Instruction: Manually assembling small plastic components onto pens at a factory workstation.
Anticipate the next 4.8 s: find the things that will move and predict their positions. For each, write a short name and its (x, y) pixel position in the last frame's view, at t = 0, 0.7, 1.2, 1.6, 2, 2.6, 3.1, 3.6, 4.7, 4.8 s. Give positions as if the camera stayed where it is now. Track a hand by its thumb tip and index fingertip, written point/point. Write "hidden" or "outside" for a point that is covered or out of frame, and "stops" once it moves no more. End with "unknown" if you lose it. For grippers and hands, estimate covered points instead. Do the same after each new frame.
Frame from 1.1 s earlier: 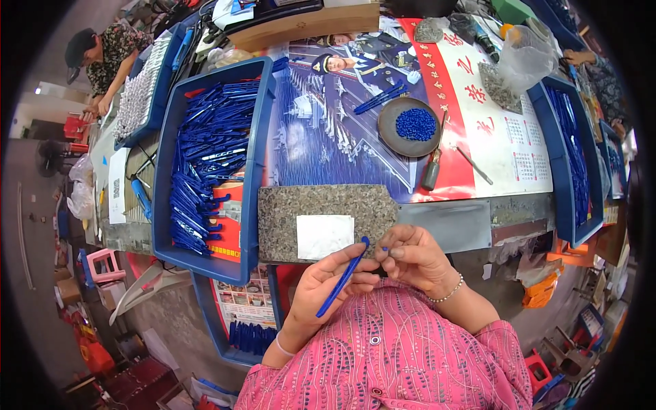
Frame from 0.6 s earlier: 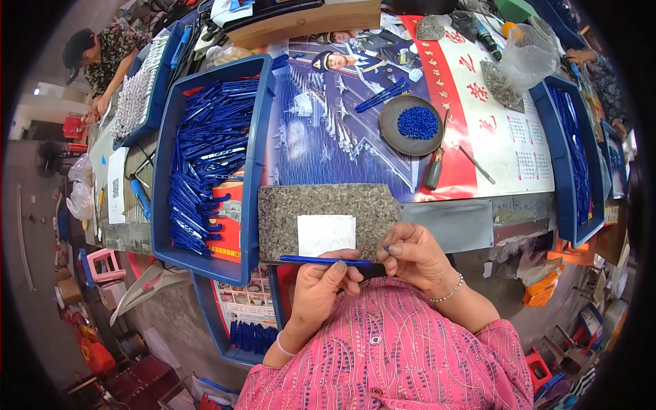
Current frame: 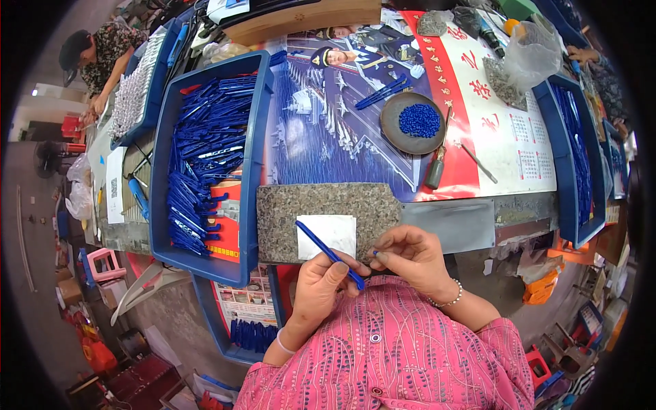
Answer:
long blue plastic pen piece with hooked end: (330, 253) (341, 237) (358, 232) (366, 235) (379, 235) (383, 236) (381, 235) (369, 236) (378, 242) (377, 242)
left hand: (342, 263)/(354, 262) (348, 263)/(355, 245) (361, 273)/(367, 248) (364, 275)/(368, 249) (363, 274)/(363, 247) (364, 277)/(362, 248) (365, 281)/(362, 250) (358, 279)/(355, 251) (364, 286)/(363, 258) (364, 286)/(362, 258)
right hand: (382, 256)/(380, 246) (385, 250)/(381, 243) (377, 265)/(375, 254) (373, 267)/(374, 254) (372, 268)/(379, 257) (373, 269)/(379, 263) (376, 271)/(381, 266) (370, 266)/(371, 262) (375, 278)/(377, 271) (375, 277)/(378, 271)

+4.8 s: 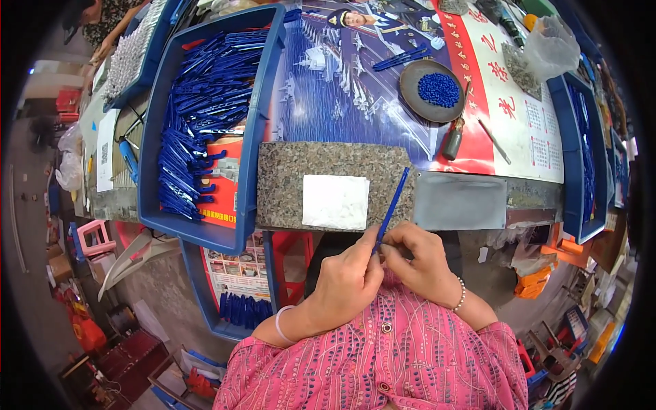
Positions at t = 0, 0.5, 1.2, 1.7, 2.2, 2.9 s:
long blue plastic pen piece with hooked end: (391, 209) (382, 208) (392, 224) (392, 229) (386, 257) (358, 253)
left hand: (374, 257)/(374, 226) (368, 256)/(367, 224) (378, 263)/(380, 235) (374, 257)/(379, 248) (346, 237)/(372, 233) (361, 246)/(376, 235)
right hand: (387, 248)/(390, 242) (382, 240)/(378, 242) (393, 222)/(389, 212) (382, 237)/(383, 224) (381, 261)/(378, 255) (463, 130)/(480, 109)

